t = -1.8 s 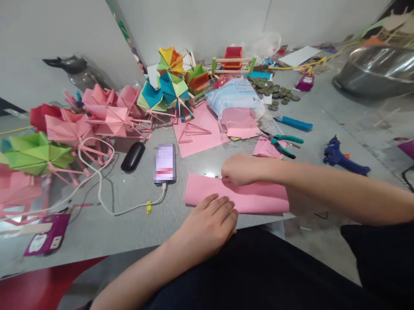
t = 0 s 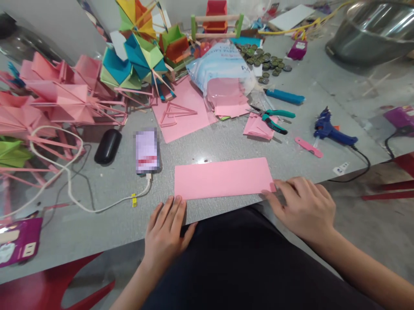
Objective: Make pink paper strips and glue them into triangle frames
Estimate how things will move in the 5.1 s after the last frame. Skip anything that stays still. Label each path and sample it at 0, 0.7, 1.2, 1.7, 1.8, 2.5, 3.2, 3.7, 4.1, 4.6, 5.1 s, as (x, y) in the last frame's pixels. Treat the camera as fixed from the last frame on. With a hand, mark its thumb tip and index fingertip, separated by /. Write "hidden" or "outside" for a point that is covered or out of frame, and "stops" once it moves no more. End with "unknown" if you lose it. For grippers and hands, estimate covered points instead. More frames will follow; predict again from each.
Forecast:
folded pink paper sheet: (224, 178) (219, 178) (215, 173) (197, 169) (203, 155) (182, 140) (190, 157) (198, 170) stops
left hand: (192, 219)/(188, 199) (178, 193)/(165, 181) (167, 168)/(147, 151) (162, 123)/(186, 132) (190, 141)/(201, 141) (186, 141)/(172, 133) (195, 145)/(185, 136) (201, 149)/(193, 142) (201, 148)/(193, 141) (201, 147)/(194, 141) (198, 144)/(192, 143)
right hand: (263, 193)/(269, 188) (229, 183)/(235, 166) (229, 167)/(226, 161) (229, 128)/(214, 138) (225, 139)/(213, 146) (205, 166)/(217, 164) (204, 157)/(213, 163) (206, 147)/(216, 157) stops

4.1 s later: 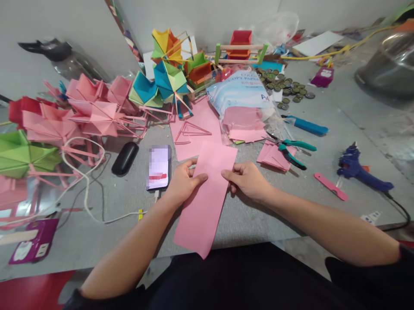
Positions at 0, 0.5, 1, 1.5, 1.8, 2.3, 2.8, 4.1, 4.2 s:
folded pink paper sheet: (207, 196) (206, 196) (206, 195) (202, 195) (199, 198) (202, 194) (207, 194) (213, 204) (213, 202)
left hand: (213, 175)/(205, 164) (213, 175)/(206, 163) (210, 170)/(204, 166) (198, 157)/(198, 165) (198, 154)/(198, 158) (207, 136)/(201, 145) (205, 135)/(203, 145) (231, 171)/(221, 179) (229, 172)/(220, 180)
right hand: (217, 173)/(226, 184) (216, 171)/(226, 183) (216, 172)/(226, 183) (212, 174)/(223, 184) (210, 177)/(221, 186) (215, 173)/(224, 183) (218, 171)/(229, 182) (237, 157)/(242, 164) (240, 155)/(244, 161)

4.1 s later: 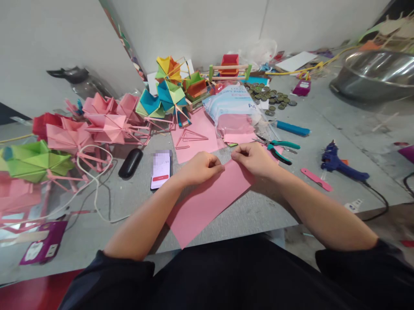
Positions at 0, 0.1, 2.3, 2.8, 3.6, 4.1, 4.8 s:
folded pink paper sheet: (211, 198) (211, 197) hidden (198, 182) (196, 184) (196, 183) (190, 197)
small pink craft knife: (316, 179) (316, 179) (315, 179) (290, 181) (216, 185) (216, 159) (220, 167)
right hand: (230, 155)/(235, 161) (233, 154)/(237, 159) (315, 178)/(315, 183) (291, 184)/(287, 187) (216, 185)/(221, 191) (217, 160)/(219, 164) (221, 168)/(225, 173)

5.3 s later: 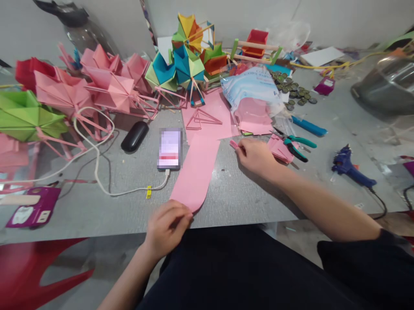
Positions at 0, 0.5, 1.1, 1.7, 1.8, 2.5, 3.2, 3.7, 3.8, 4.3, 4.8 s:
folded pink paper sheet: (198, 171) (181, 163) (219, 158) (217, 158) (218, 158) (219, 160) (223, 175) stops
small pink craft knife: (236, 147) (232, 176) (253, 162) (233, 174) (236, 181) (249, 196) (239, 186) (242, 151) (241, 149) (243, 139) (253, 145)
left hand: (187, 213)/(190, 217) (145, 189)/(147, 190) (228, 197)/(230, 176) (227, 191)/(226, 160) (227, 190)/(226, 160) (224, 194)/(227, 163) (222, 203)/(230, 172) stops
right hand: (236, 148)/(239, 153) (231, 176)/(235, 181) (251, 162)/(247, 164) (234, 169)/(232, 175) (238, 176)/(236, 183) (253, 198)/(249, 200) (241, 187)/(243, 192) (243, 152)/(245, 157) (242, 150)/(243, 155) (246, 140)/(246, 143) (258, 148)/(254, 147)

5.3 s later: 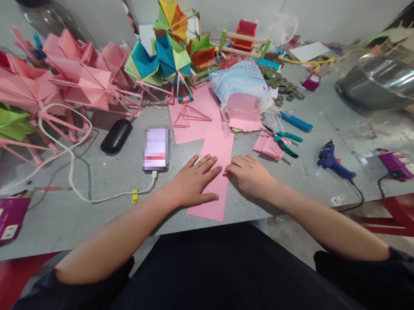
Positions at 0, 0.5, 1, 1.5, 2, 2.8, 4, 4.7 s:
small pink craft knife: (226, 173) (221, 216) (227, 222) (251, 172) (233, 156) hidden hidden hidden
left hand: (217, 197)/(221, 169) (216, 192)/(220, 169) (216, 191)/(219, 168) (204, 178)/(205, 160) (201, 179)/(204, 163) (201, 180)/(204, 163) (192, 179)/(204, 162) (197, 155)/(200, 158)
right hand: (229, 172)/(227, 175) (224, 211)/(222, 214) (233, 218)/(230, 223) (250, 170)/(246, 173) (234, 155)/(230, 149) (226, 145)/(228, 144) (218, 147)/(226, 134) (235, 139)/(233, 144)

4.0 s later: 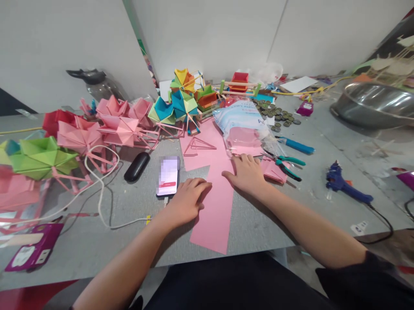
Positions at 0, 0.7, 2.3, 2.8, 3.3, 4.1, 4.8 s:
folded pink paper sheet: (215, 204) (212, 205) hidden hidden hidden (178, 185) (175, 187)
left hand: (201, 204)/(212, 187) (205, 182)/(207, 184) unknown
right hand: (224, 172)/(231, 160) (236, 168)/(236, 172) (174, 276)/(184, 232) (220, 243)/(218, 214) (259, 221)/(254, 217) (228, 213)/(227, 220) (280, 200)/(283, 208)

